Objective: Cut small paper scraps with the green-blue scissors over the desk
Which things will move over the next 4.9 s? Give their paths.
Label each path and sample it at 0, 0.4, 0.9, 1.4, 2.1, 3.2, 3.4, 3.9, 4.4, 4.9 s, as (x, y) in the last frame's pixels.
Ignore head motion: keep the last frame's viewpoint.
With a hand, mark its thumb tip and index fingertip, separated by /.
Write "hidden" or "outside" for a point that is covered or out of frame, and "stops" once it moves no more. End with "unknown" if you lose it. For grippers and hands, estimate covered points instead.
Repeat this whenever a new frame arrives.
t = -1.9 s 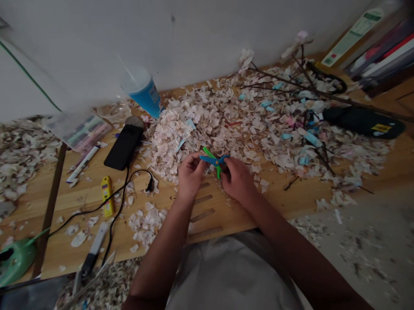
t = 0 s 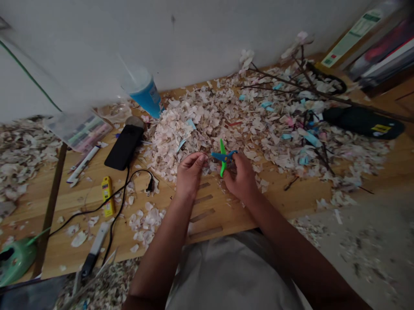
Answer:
green-blue scissors: (224, 158) (215, 162) (214, 163) (214, 163) (215, 163) (249, 163) (256, 160) (304, 173) (298, 178) (299, 178)
left hand: (205, 157)/(203, 155) (208, 160)/(204, 157) (210, 161)/(204, 158) (209, 160)/(204, 158) (209, 161)/(204, 158) (150, 217)/(150, 213) (162, 207)/(162, 196) (232, 186)/(230, 172) (236, 179)/(237, 175) (238, 175)/(240, 172)
right hand: (226, 169)/(227, 159) (220, 175)/(219, 163) (220, 175)/(218, 165) (220, 175)/(217, 165) (221, 173)/(218, 165) (235, 166)/(235, 160) (240, 164)/(240, 158) (272, 173)/(298, 163) (269, 180)/(287, 171) (270, 181)/(287, 172)

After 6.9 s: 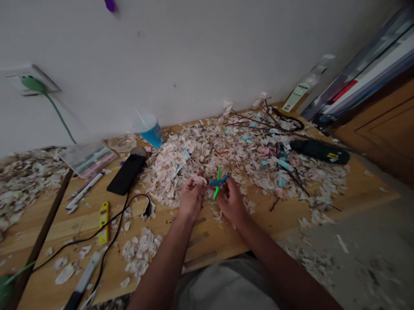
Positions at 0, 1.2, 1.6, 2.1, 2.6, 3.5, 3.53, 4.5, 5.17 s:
green-blue scissors: (218, 183) (209, 185) (212, 184) (227, 185) (229, 184) (229, 188) (229, 187) (234, 183) (217, 184)
small pale paper scrap: (200, 180) (199, 183) (197, 182) (209, 182) (212, 185) (211, 183) (211, 183) (219, 188) (201, 183)
left hand: (204, 181)/(200, 177) (203, 183)/(200, 182) (201, 180)/(199, 181) (208, 183)/(208, 187) (213, 185)/(211, 188) (212, 185)/(211, 191) (212, 185)/(211, 192) (220, 191)/(215, 188) (207, 185)/(202, 181)

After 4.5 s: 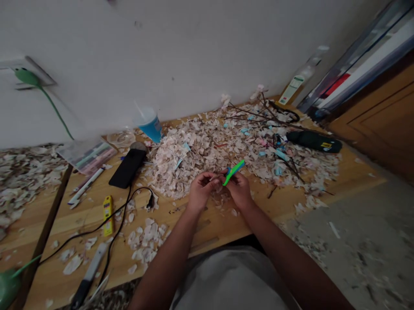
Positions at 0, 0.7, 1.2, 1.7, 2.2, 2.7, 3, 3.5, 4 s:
green-blue scissors: (232, 172) (217, 175) (209, 177) stops
small pale paper scrap: (218, 178) (201, 173) stops
left hand: (219, 180)/(214, 178) (207, 175)/(202, 172) stops
right hand: (219, 178)/(221, 174) (213, 186)/(216, 173) (211, 192)/(210, 180) (212, 191)/(210, 178) (210, 192)/(209, 180) (210, 192)/(210, 184) stops

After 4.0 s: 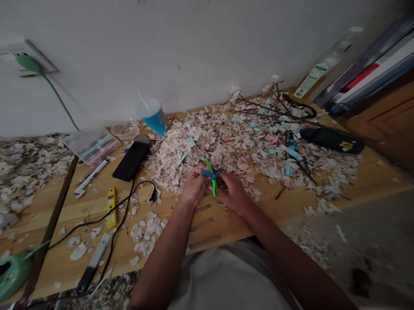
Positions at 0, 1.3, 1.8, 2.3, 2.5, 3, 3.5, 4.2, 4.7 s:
green-blue scissors: (213, 176) (214, 175) (216, 174) (234, 173) (220, 176) stops
right hand: (213, 188)/(216, 183) (220, 183)/(215, 180) (220, 182)/(216, 179) (230, 190)/(231, 176) (224, 186)/(223, 176) (224, 188)/(223, 180) stops

